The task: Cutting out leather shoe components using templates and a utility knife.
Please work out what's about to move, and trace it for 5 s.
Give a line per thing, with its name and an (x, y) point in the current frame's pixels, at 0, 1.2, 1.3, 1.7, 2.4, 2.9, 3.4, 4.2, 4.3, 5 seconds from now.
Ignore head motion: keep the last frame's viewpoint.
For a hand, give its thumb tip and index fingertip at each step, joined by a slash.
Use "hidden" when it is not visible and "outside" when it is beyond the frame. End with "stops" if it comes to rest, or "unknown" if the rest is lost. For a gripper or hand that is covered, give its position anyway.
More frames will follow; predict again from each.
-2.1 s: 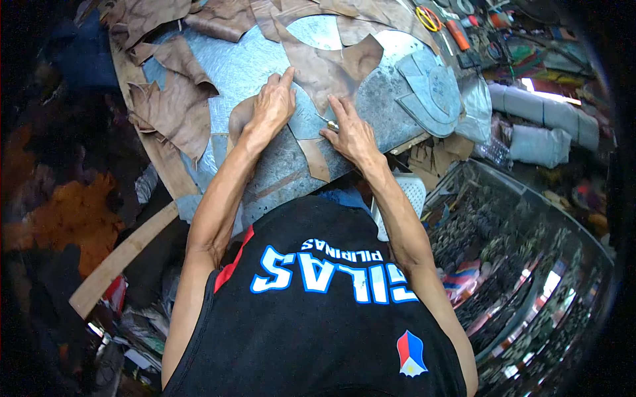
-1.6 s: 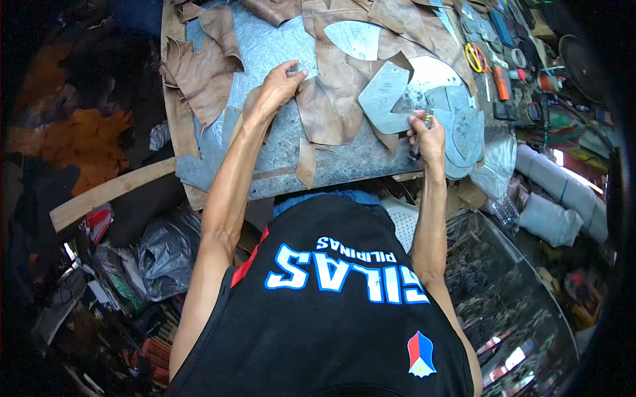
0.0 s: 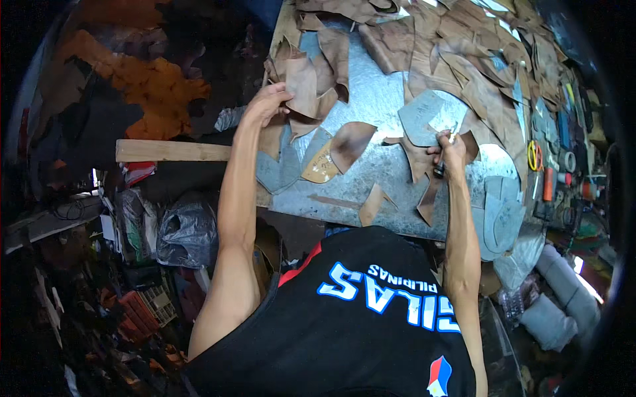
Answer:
utility knife: (444, 156) (511, 229) (519, 229) (537, 208) (457, 140) (415, 217) (431, 192) (425, 204) (429, 202) (441, 205)
white L-shaped template marked BCL-10: hidden (499, 196) (508, 198) (499, 189) (411, 141) (414, 168) (414, 168) (415, 168) (415, 167) (420, 159)
irregular brown leather remnant: (422, 156) (422, 156) (422, 156) (442, 159) (417, 188) (405, 181) stops
brown leather scrap with rounded edge: (425, 69) (417, 79) stops
left hand: (297, 94)/(301, 91) (409, 97)/(400, 83) (412, 143)/(401, 122) (392, 176)/(396, 155) (376, 205)/(377, 177) (394, 182)/(390, 162) (388, 179)/(388, 152) (402, 150)/(392, 124) (406, 144)/(394, 126) (404, 155)/(412, 134)
right hand: (440, 135)/(442, 134) (502, 218)/(505, 210) (513, 219)/(516, 213) (527, 194)/(528, 190) (445, 134)/(442, 125) (405, 206)/(403, 204) (428, 196)/(433, 177) (418, 204)/(428, 181) (420, 202)/(430, 182) (431, 197)/(437, 183)

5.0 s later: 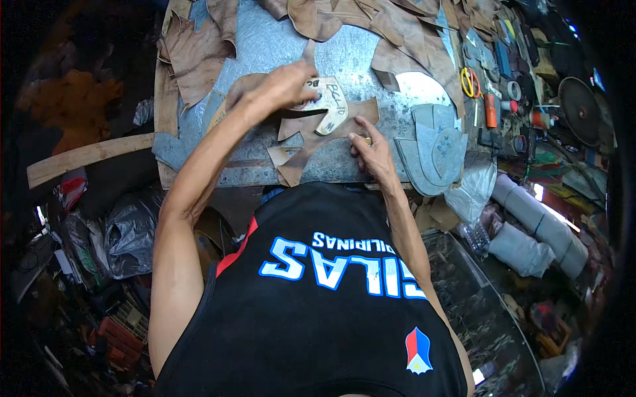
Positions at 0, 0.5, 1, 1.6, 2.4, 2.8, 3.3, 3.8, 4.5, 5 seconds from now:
utility knife: (365, 145) (374, 134) (377, 136) (380, 164) (358, 160) (359, 156) (360, 157) (359, 157) (378, 138) hidden
white L-shaped template marked BCL-10: (331, 99) (313, 104) (320, 120) (320, 125) (323, 123) (321, 125) (321, 124) (322, 124) (317, 112) (317, 112)
irregular brown leather remnant: (312, 126) (312, 126) (312, 102) (327, 98) (338, 94) stops
left hand: (312, 99)/(317, 75) (322, 123)/(326, 124) (284, 138)/(274, 142) (291, 107)/(283, 107) (325, 163)/(308, 137) unknown
right hand: (351, 138)/(356, 122) (358, 121)/(357, 115) (365, 132)/(366, 119) (370, 161)/(374, 162) (352, 160)/(352, 141) (356, 158)/(352, 141) (354, 157)/(349, 138) (353, 158)/(349, 141) (366, 146)/(369, 131) (363, 184)/(353, 168)

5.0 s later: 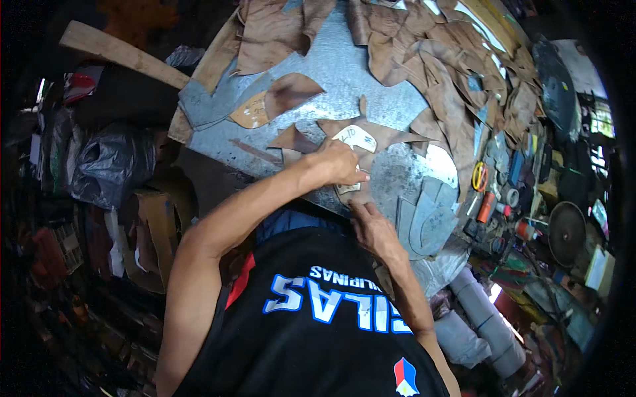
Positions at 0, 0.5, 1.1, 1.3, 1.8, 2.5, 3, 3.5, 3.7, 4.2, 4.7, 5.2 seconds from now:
utility knife: hidden hidden hidden hidden hidden hidden (355, 215) (353, 191) (354, 190) (384, 192) (347, 142) (335, 140)
left hand: (365, 178)/(346, 168) (389, 176)/(364, 153) (381, 182)/(377, 147) (380, 186)/(374, 155) (377, 177)/(360, 154) (344, 168)/(359, 149) (348, 163)/(358, 148) (338, 170)/(346, 153) (338, 173)/(345, 155) (334, 175)/(345, 156) (341, 177)/(341, 162) (344, 178)/(342, 163)
right hand: (355, 220)/(352, 202) (338, 175)/(335, 162) (332, 165)/(328, 146) (332, 165)/(327, 147) (346, 192)/(342, 175) (348, 206)/(347, 193) (352, 213)/(353, 201) (368, 197)/(352, 190) (369, 196)/(353, 188) (393, 196)/(384, 186) (357, 142)/(352, 135) (340, 141)/(332, 135)

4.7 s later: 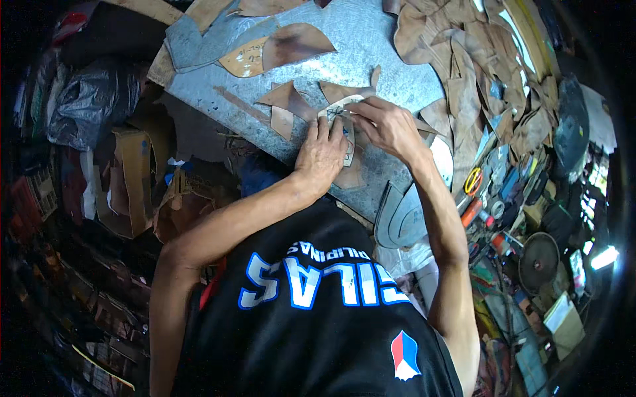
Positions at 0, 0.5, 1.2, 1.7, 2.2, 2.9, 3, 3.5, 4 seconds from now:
utility knife: (350, 115) (337, 110) (332, 110) (352, 100) (354, 100) hidden hidden hidden (371, 97)
left hand: (334, 149)/(337, 133) (337, 152)/(338, 134) (335, 151)/(339, 134) (336, 150)/(340, 134) (335, 148)/(344, 129) (333, 145)/(351, 122) stops
right hand: (361, 118)/(358, 108) (343, 112)/(335, 103) (344, 109)/(333, 104) (359, 100)/(348, 95) (363, 100)/(353, 93) (372, 100)/(362, 93) (373, 100)/(362, 93) (378, 102)/(369, 92) (378, 101)/(373, 91)

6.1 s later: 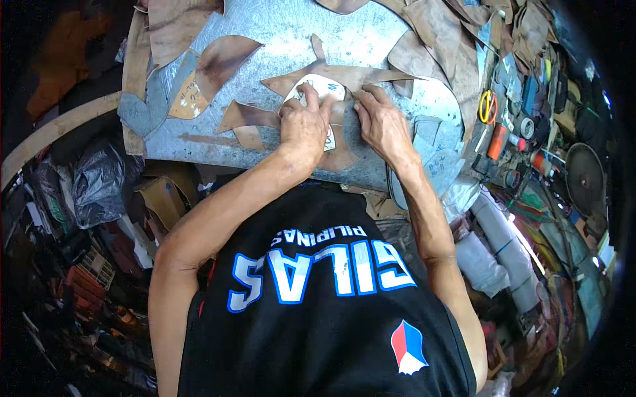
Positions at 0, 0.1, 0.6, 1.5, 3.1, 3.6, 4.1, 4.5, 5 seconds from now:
utility knife: (356, 102) (354, 103) (353, 107) (345, 131) (414, 152) (401, 235) (353, 129) (330, 117) (328, 123)
irregular brown leather remnant: (343, 75) (343, 75) (343, 75) (343, 75) (343, 0) hidden hidden hidden hidden
left hand: (315, 127)/(322, 97) (315, 125)/(321, 96) (318, 124)/(322, 94) (307, 126)/(323, 90) (316, 106)/(319, 71) (314, 129)/(325, 96) (305, 136)/(302, 113) (315, 139)/(311, 109) (316, 142)/(314, 108)
right hand: (361, 105)/(358, 93) (358, 107)/(358, 95) (356, 111)/(357, 100) (346, 132)/(351, 123) (396, 151)/(408, 137) (420, 232)/(416, 234) (355, 139)/(356, 117) (335, 125)/(332, 107) (333, 126)/(330, 111)

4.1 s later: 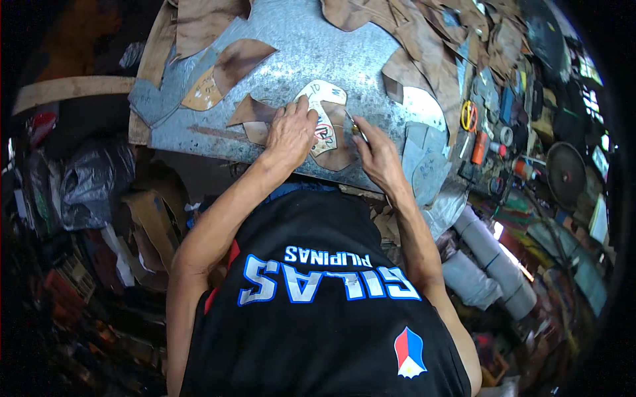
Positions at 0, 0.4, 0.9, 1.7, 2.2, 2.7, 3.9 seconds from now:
utility knife: (356, 129) (335, 119) (333, 124) (346, 181) (352, 115) hidden (352, 109)
left hand: (310, 138)/(308, 116) (319, 140)/(317, 112) (319, 143)/(320, 112) (320, 142)/(319, 111) (319, 141)/(321, 118) (315, 137)/(322, 114) (315, 135)/(325, 111)
right hand: (358, 138)/(358, 118) (339, 126)/(337, 111) (338, 127)/(334, 114) (344, 180)/(347, 164) (366, 116)/(359, 107) (340, 90)/(331, 89) (359, 110)/(356, 104)

